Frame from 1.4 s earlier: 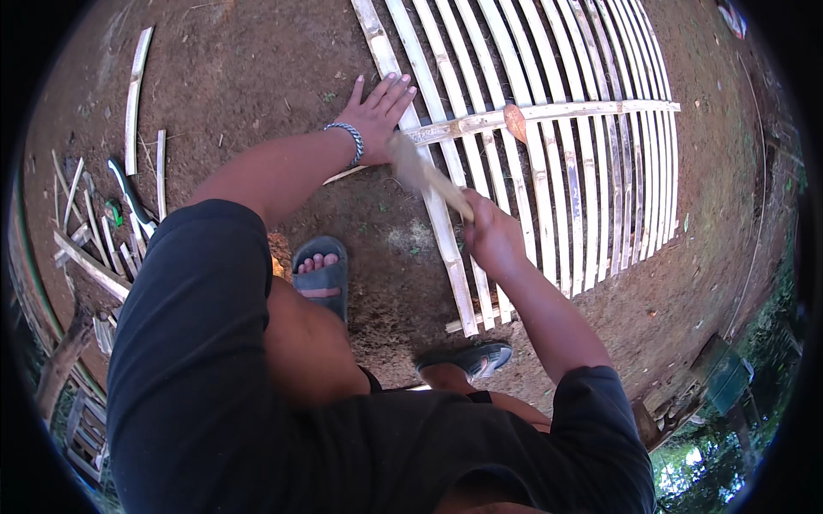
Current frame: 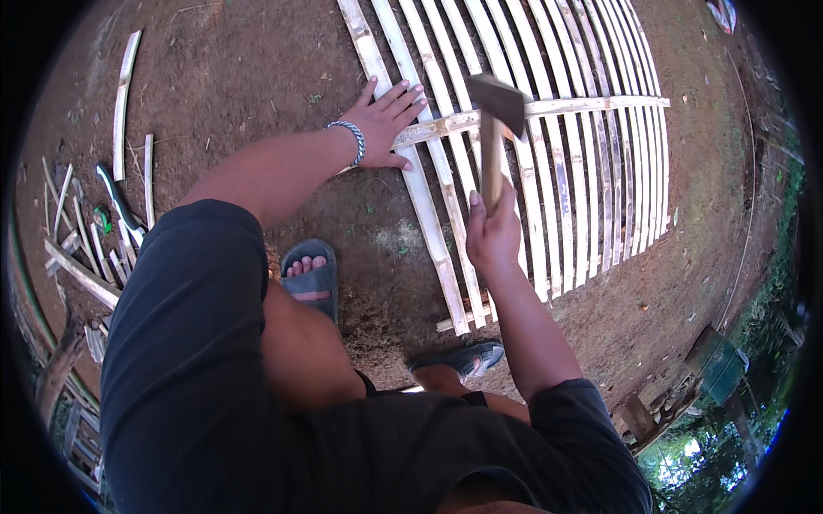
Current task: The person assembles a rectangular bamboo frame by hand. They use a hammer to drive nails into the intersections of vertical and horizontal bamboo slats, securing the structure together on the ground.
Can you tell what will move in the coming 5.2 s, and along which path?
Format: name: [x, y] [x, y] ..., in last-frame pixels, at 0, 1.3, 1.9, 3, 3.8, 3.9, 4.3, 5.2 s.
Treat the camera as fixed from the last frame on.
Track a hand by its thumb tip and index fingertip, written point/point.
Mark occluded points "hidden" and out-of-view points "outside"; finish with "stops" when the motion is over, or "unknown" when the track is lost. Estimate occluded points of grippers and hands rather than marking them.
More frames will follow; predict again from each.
wooden-handled hatchet hammer: [492, 135] [503, 177] [482, 149] [569, 154] [469, 162] [474, 155] [597, 149] [509, 138]
right hand: [475, 195]/[496, 175] [457, 210]/[472, 199] [480, 204]/[494, 199] [504, 187]/[510, 187] [468, 209]/[485, 201] [473, 211]/[489, 206] [541, 187]/[553, 182] [504, 193]/[517, 182]

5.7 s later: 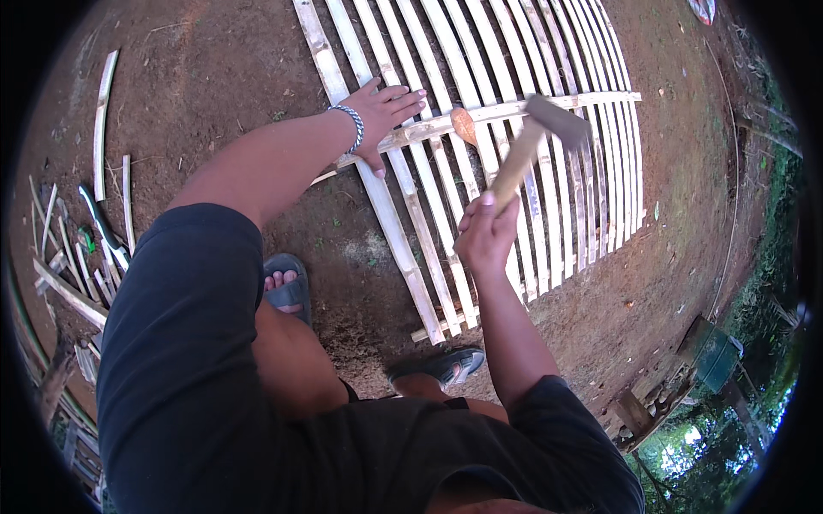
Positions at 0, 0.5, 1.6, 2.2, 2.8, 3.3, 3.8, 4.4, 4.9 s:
wooden-handled hatchet hammer: [527, 148] [516, 160] [557, 138] [498, 154] [487, 155] [530, 140] [487, 161] [519, 145] [492, 152]
right hand: [483, 194]/[482, 192] [465, 201]/[476, 199] [513, 184]/[519, 184] [470, 197]/[489, 188] [478, 198]/[478, 203] [490, 191]/[500, 191] [462, 205]/[479, 203] [497, 188]/[500, 192] [482, 196]/[499, 189]

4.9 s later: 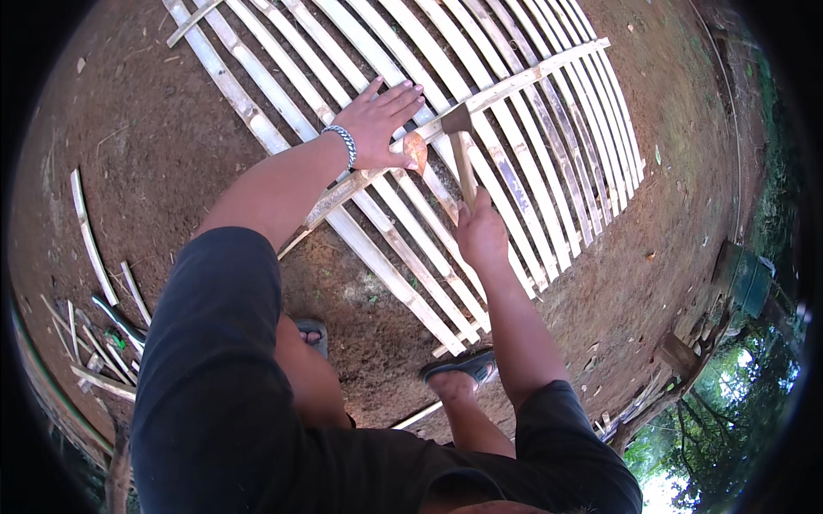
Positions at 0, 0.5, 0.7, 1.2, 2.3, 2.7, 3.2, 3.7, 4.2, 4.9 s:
wooden-handled hatchet hammer: [462, 154] [465, 158] [560, 151] [450, 162] [548, 141] [521, 99] [470, 103] [492, 122] [539, 109] [528, 157]
right hand: [463, 205]/[479, 191] [464, 205]/[472, 201] [495, 188]/[497, 188] [456, 212]/[470, 210] [492, 179]/[508, 178] [501, 167]/[525, 151] [503, 166]/[513, 151] [510, 176]/[524, 161] [512, 167]/[529, 158] [514, 208]/[529, 197]

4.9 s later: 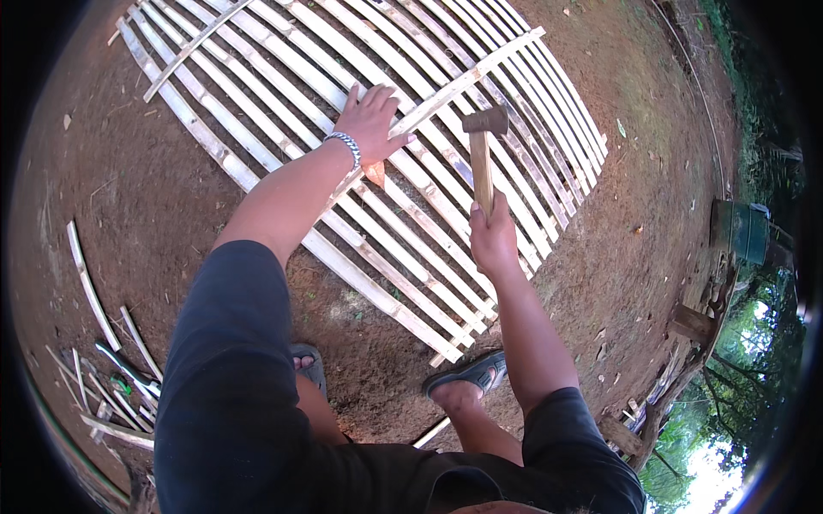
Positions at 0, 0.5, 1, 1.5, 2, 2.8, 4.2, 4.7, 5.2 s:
wooden-handled hatchet hammer: [481, 154] [451, 137] [451, 134] [490, 91] [510, 119] [511, 102] [466, 126] [548, 87] [509, 83]
left hand: [408, 136]/[394, 102] [406, 133]/[406, 100] [408, 134]/[407, 99] [403, 135]/[403, 99] [406, 137]/[407, 100] [403, 135]/[422, 90] [406, 136]/[423, 90] [438, 111]/[438, 76] [437, 112]/[439, 80]
right hand: [477, 205]/[491, 192] [459, 183]/[471, 174] [458, 168]/[463, 171] [473, 145]/[479, 151] [463, 164]/[472, 168] [486, 151]/[502, 141] [481, 170]/[494, 162] [530, 137]/[543, 126] [499, 131]/[513, 126]

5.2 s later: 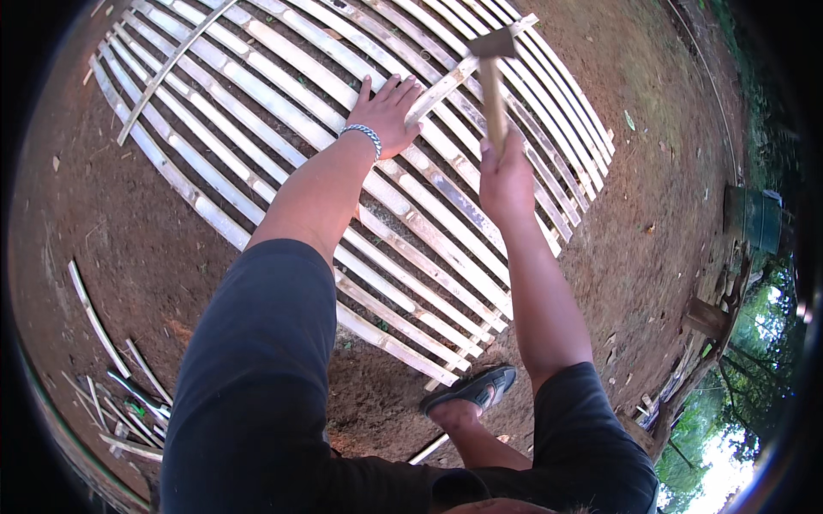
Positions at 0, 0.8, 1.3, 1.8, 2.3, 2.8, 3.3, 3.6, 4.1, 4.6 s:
wooden-handled hatchet hammer: [492, 84] [477, 98] [494, 83] [547, 89] [577, 73] [469, 105] [482, 82] [464, 112] [644, 368] [620, 257]
right hand: [483, 142]/[500, 133] [480, 147]/[493, 147] [481, 141]/[491, 146] [489, 136]/[498, 142] [533, 92]/[528, 101] [481, 135]/[497, 139] [486, 127]/[494, 136] [468, 168]/[483, 166] [632, 410]/[647, 396] [600, 278]/[610, 277]

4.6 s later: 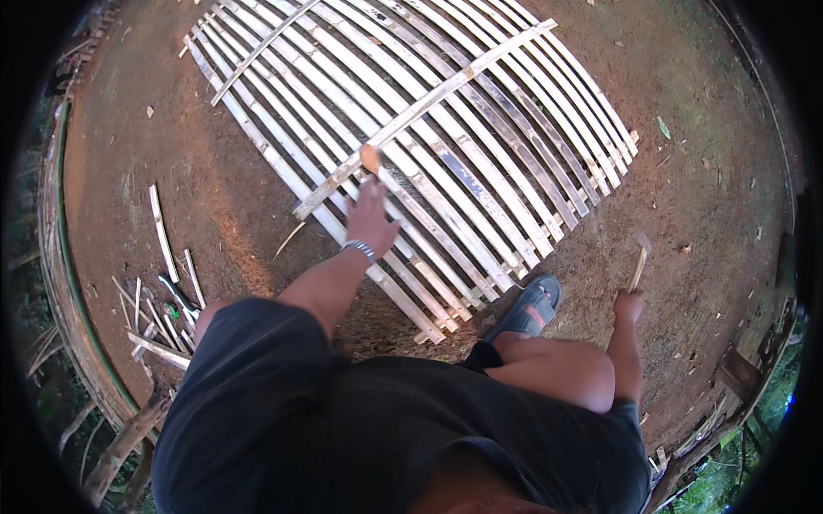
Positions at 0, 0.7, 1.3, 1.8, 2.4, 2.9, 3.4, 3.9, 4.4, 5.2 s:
wooden-handled hatchet hammer: [639, 263] [624, 251] [605, 237] [605, 237] [605, 237] [605, 237] [605, 237] [605, 237] [605, 237] hidden
small dark metal block: [297, 208] [297, 208] [297, 208] [297, 208] [295, 216] [294, 213] [293, 214] [307, 231] hidden hidden
left hand: [398, 220]/[379, 184] [264, 279]/[242, 256] [310, 236]/[287, 220] [315, 229]/[296, 210] [315, 229]/[298, 209] [313, 227]/[300, 211] [294, 221]/[298, 209] [319, 232]/[321, 233] [340, 201]/[342, 193] [367, 210]/[381, 210]
right hand: [621, 286]/[633, 289] [510, 199]/[505, 184] [472, 229]/[473, 203] [460, 216]/[466, 191] [472, 198]/[473, 191] [471, 199]/[472, 182] [468, 204]/[474, 183] [470, 206]/[477, 185] [469, 209]/[474, 190] [474, 216]/[483, 193]

